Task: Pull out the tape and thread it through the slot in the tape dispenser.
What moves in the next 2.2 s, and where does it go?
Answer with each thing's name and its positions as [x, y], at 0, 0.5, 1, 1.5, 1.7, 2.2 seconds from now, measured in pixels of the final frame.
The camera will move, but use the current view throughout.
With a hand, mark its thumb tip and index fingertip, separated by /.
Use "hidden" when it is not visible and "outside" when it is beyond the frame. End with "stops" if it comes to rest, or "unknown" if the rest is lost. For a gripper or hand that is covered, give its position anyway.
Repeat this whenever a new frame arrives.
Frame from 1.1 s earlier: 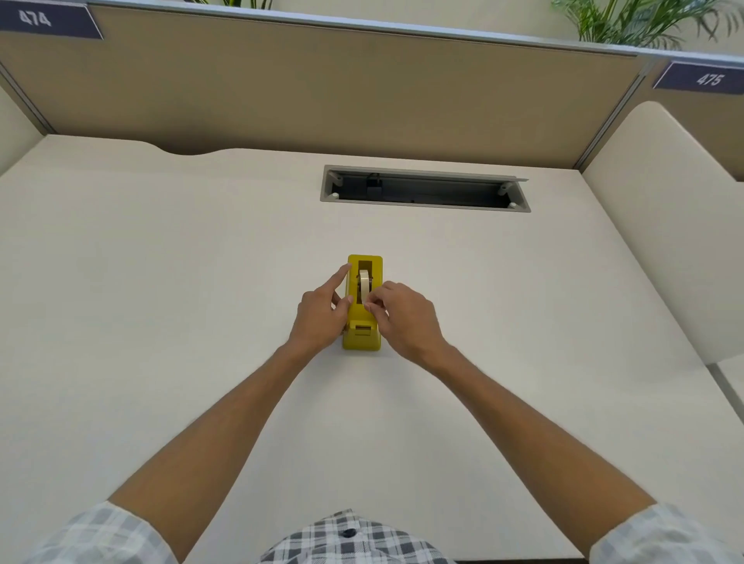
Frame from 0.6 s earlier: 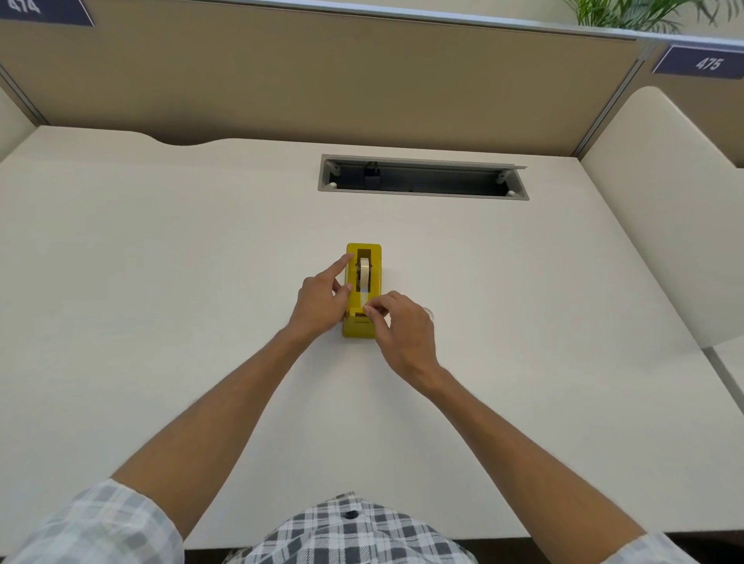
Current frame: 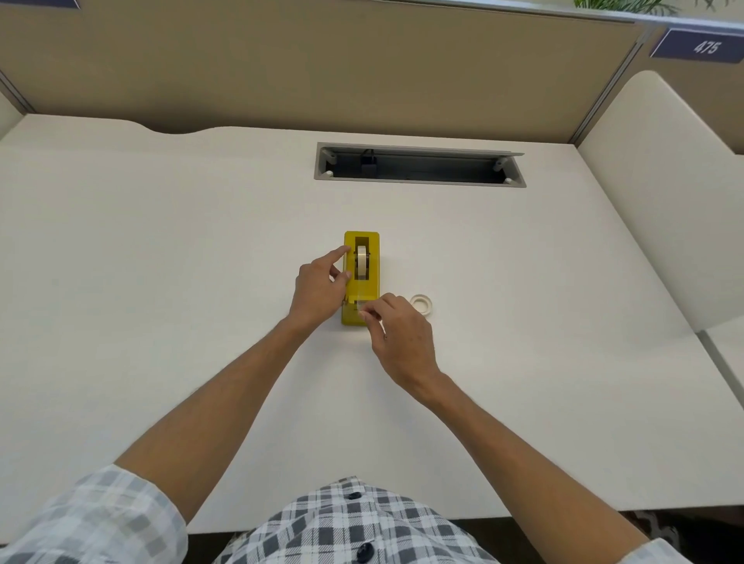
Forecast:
left hand: [347, 270]/[347, 243] [350, 278]/[347, 283] [357, 309]/[351, 297] [359, 313]/[352, 297] [358, 310]/[351, 301] [350, 320]/[345, 295]
right hand: [367, 310]/[364, 310] [367, 316]/[368, 317] [366, 321]/[367, 315] [369, 321]/[380, 295] [370, 309]/[374, 292] [395, 328]/[382, 329]

